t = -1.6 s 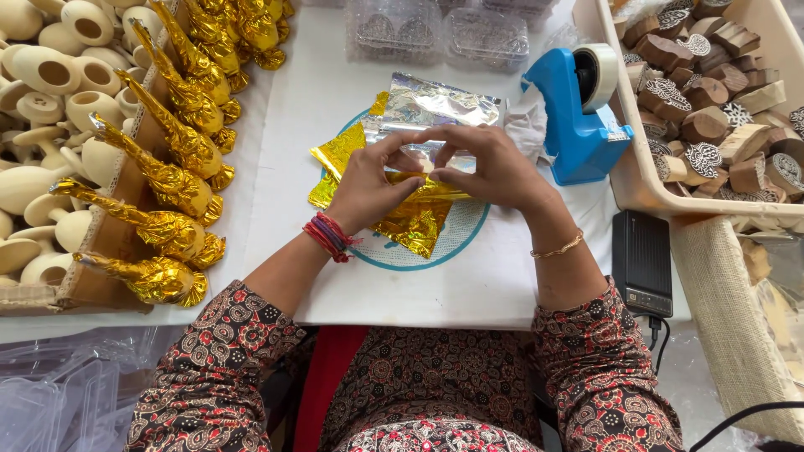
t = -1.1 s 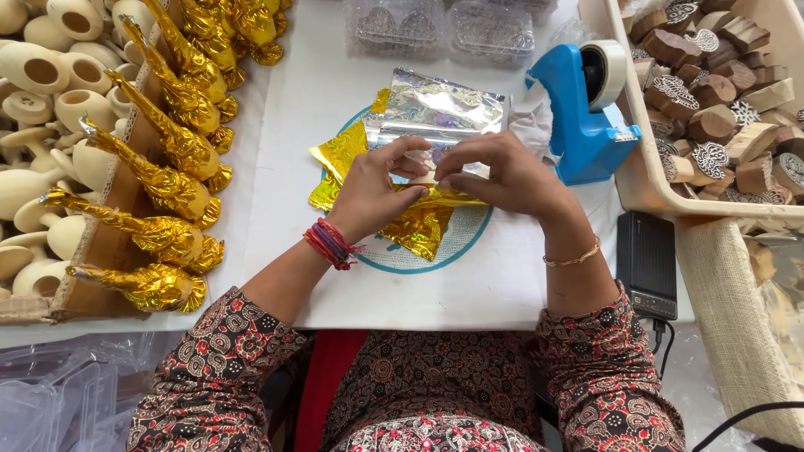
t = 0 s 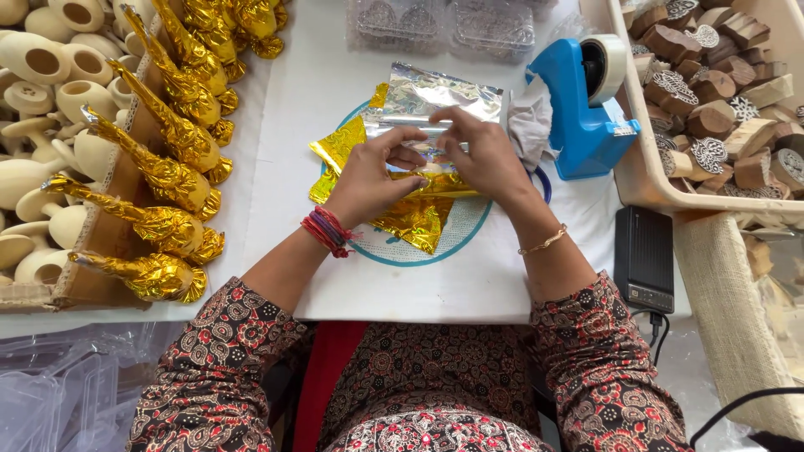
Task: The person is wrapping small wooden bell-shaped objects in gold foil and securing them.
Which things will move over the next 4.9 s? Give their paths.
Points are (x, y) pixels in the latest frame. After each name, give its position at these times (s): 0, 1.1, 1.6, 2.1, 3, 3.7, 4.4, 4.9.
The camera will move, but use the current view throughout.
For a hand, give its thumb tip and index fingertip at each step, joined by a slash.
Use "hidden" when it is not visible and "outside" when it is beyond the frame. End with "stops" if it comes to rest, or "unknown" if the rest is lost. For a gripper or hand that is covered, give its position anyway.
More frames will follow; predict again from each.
gold foil wrapping sheet: (435, 131) (433, 133) (438, 130) (441, 128) (434, 136) (433, 152) (433, 151) (452, 127)
bunch of gold and silver foil sheets: (387, 206) (364, 186) (348, 125) (330, 114) (346, 128) (369, 122) (382, 123) (365, 124)
wooden bell body: (425, 164) hidden hidden hidden hidden (431, 179) (437, 181) (448, 169)
left hand: (424, 181)/(425, 138) (350, 140)/(349, 90) (319, 97)/(314, 92) (377, 118)/(358, 106) (371, 111)/(357, 89) (372, 110)/(359, 95) (354, 107)/(347, 95) (319, 125)/(298, 94)
right hand: (442, 150)/(436, 127) (438, 200)/(427, 162) (438, 192)/(429, 145) (439, 193)/(429, 149) (441, 194)/(434, 150) (425, 213)/(419, 170) (431, 216)/(423, 175) (441, 205)/(436, 163)

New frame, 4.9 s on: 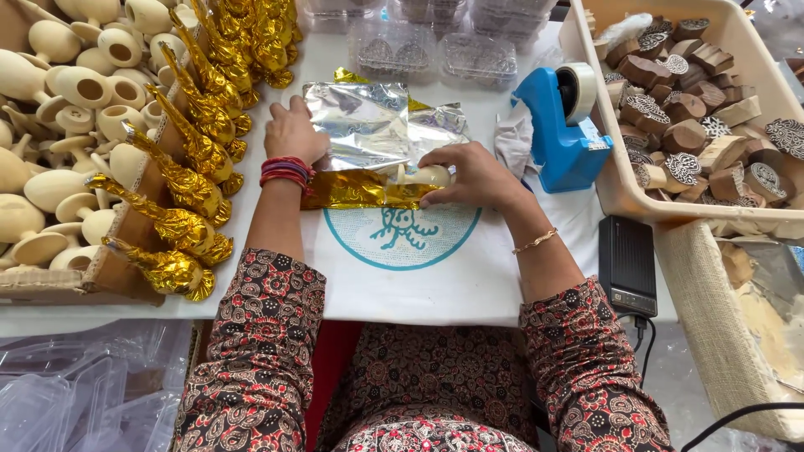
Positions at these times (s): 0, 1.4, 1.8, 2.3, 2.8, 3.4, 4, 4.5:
gold foil wrapping sheet: (433, 138) (435, 135) (434, 135) (433, 138) (433, 137) (439, 145) (417, 125) (415, 121)
bunch of gold and silver foil sheets: (358, 138) (343, 134) (344, 128) (325, 71) (339, 119) (369, 94) outside (794, 312)
wooden bell body: (431, 176) (448, 162) (448, 161) (448, 161) (447, 159) (445, 159) (426, 144) (427, 142)
left hand: (318, 141)/(300, 113) (310, 129)/(309, 130) (310, 130)/(304, 116) (296, 79)/(289, 67) (310, 126)/(302, 120) (362, 74)/(354, 67) outside (788, 252)/outside
right hand: (425, 208)/(421, 170) (439, 188)/(438, 153) (440, 188)/(439, 153) (437, 187)/(437, 153) (435, 185)/(435, 150) (432, 185)/(436, 150) (417, 170)/(420, 137) (416, 170)/(417, 133)

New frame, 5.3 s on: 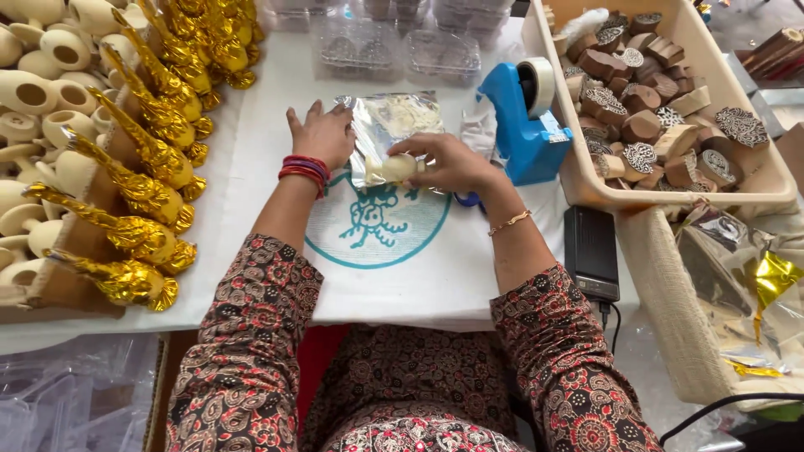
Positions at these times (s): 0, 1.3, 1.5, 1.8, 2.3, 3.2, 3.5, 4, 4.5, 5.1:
gold foil wrapping sheet: (393, 136) (409, 136) (404, 140) (402, 134) (399, 135) (393, 141) (395, 140) (401, 143) (396, 152) (389, 161)
wooden bell body: (398, 167) (401, 158) (401, 147) hidden hidden hidden hidden hidden hidden hidden
left hand: (351, 133)/(348, 119) (376, 126)/(377, 101) (381, 168)/(383, 138) (383, 149)/(378, 145) (391, 143)/(385, 135) (394, 141)/(393, 142) (386, 134)/(387, 129) (394, 155)/(392, 135) (391, 147)/(388, 135) (390, 153)/(386, 146)
right hand: (408, 187)/(389, 152) (417, 167)/(401, 145) (418, 153)/(407, 139) (418, 164)/(407, 134) (420, 142)/(413, 137) (401, 174)/(400, 149) (402, 156)/(400, 129) (403, 168)/(405, 140) (402, 162)/(400, 143) (398, 176)/(397, 151)

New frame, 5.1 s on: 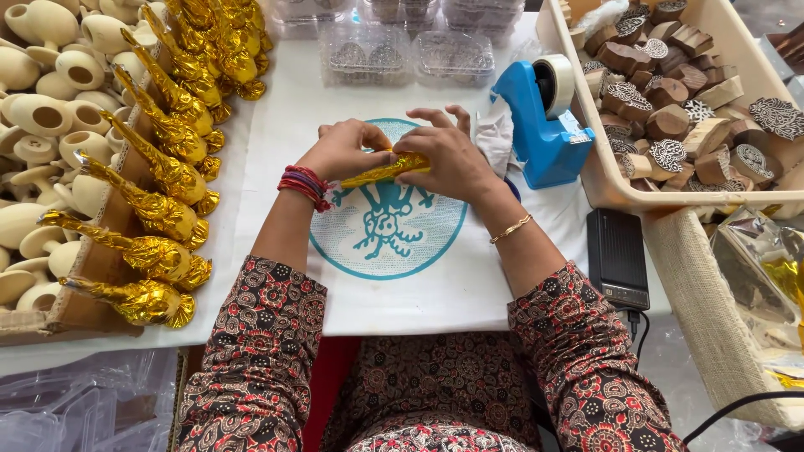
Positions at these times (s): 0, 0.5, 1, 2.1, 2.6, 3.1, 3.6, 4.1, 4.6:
gold foil wrapping sheet: (392, 167) (397, 153) (407, 147) (409, 113) (411, 102) (420, 106) (408, 109) (391, 100) (384, 88)
thin wooden bell handle: hidden hidden hidden (454, 34) (459, 51) (463, 67) (459, 102) (468, 97) hidden
left hand: (392, 159)/(388, 152) (404, 170)/(406, 124) (387, 166)/(392, 124) (398, 144)/(388, 101) (400, 135)/(392, 100) (406, 149)/(406, 100) (389, 135)/(388, 97) (374, 128)/(370, 90) (393, 128)/(389, 90)
right hand: (400, 182)/(399, 157) (402, 170)/(399, 144) (422, 135)/(428, 102) (408, 153)/(403, 119) (409, 143)/(404, 115) (410, 150)/(412, 121) (477, 96)/(470, 75) (506, 76)/(506, 101) (425, 131)/(421, 112)

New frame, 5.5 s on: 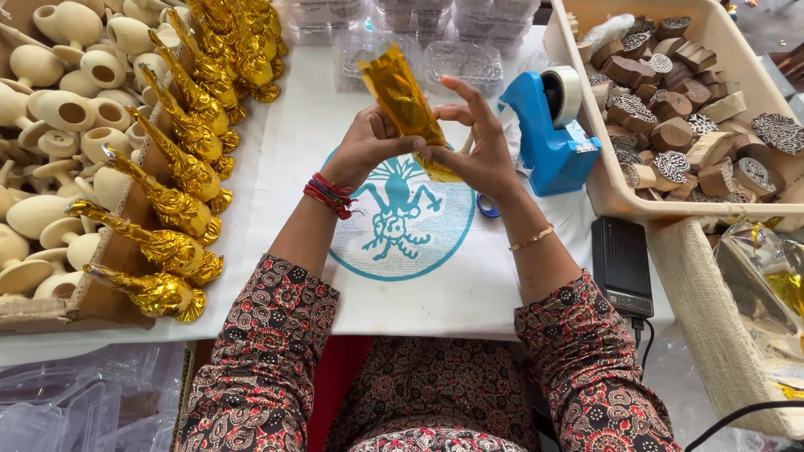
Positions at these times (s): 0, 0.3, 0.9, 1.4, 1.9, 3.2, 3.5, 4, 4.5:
gold foil wrapping sheet: (408, 110) (410, 111) (382, 99) (406, 111) (407, 111) (270, 71) (299, 71) (401, 118) (418, 123)
strip of clear tape: hidden hidden hidden (583, 135) (588, 136) (587, 153) (591, 153) (467, 143) (444, 152)
left hand: (421, 148)/(421, 104) (423, 139)/(423, 115) (403, 128)/(388, 100) (406, 130)/(389, 99) (412, 125)/(384, 85) (245, 83)/(279, 45) (295, 93)/(298, 65) (418, 148)/(412, 122) (434, 162)/(433, 131)
right hand: (418, 156)/(443, 81) (415, 155)/(443, 79) (581, 134)/(592, 139) (589, 138)/(596, 136) (596, 140)/(597, 139) (596, 155)/(599, 159) (603, 169)/(606, 164) (469, 143)/(470, 136) (446, 151)/(449, 144)

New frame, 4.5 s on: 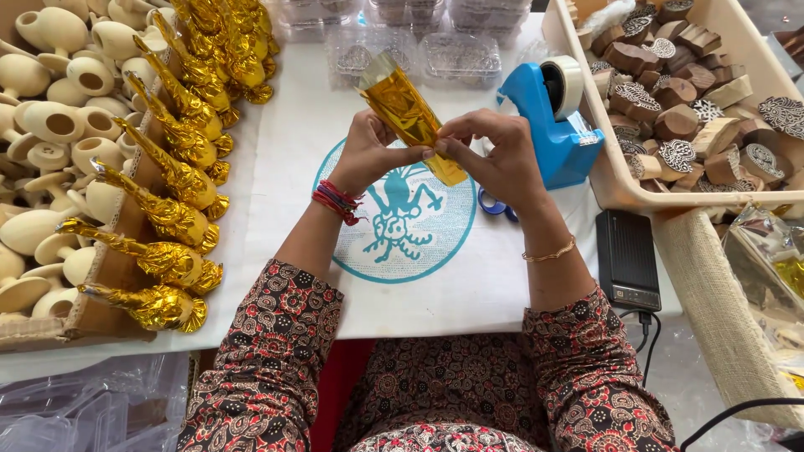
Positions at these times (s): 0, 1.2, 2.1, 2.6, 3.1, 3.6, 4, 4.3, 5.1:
gold foil wrapping sheet: (410, 116) (418, 122) (394, 94) (366, 88) (386, 96) (394, 99) (370, 87) (374, 88) (378, 91)
left hand: (428, 155)/(426, 122) (432, 168)/(431, 130) (424, 136)/(430, 115) (361, 85)/(413, 91) (384, 99)/(418, 102) (391, 107)/(433, 115) (380, 94)/(413, 98) (381, 94)/(412, 98) (381, 96)/(408, 91)
right hand: (440, 144)/(442, 136) (451, 166)/(456, 112) (411, 176)/(405, 142) (401, 158)/(411, 119) (410, 154)/(422, 101) (411, 160)/(397, 138) (422, 151)/(406, 134) (420, 157)/(409, 143) (413, 166)/(417, 160)

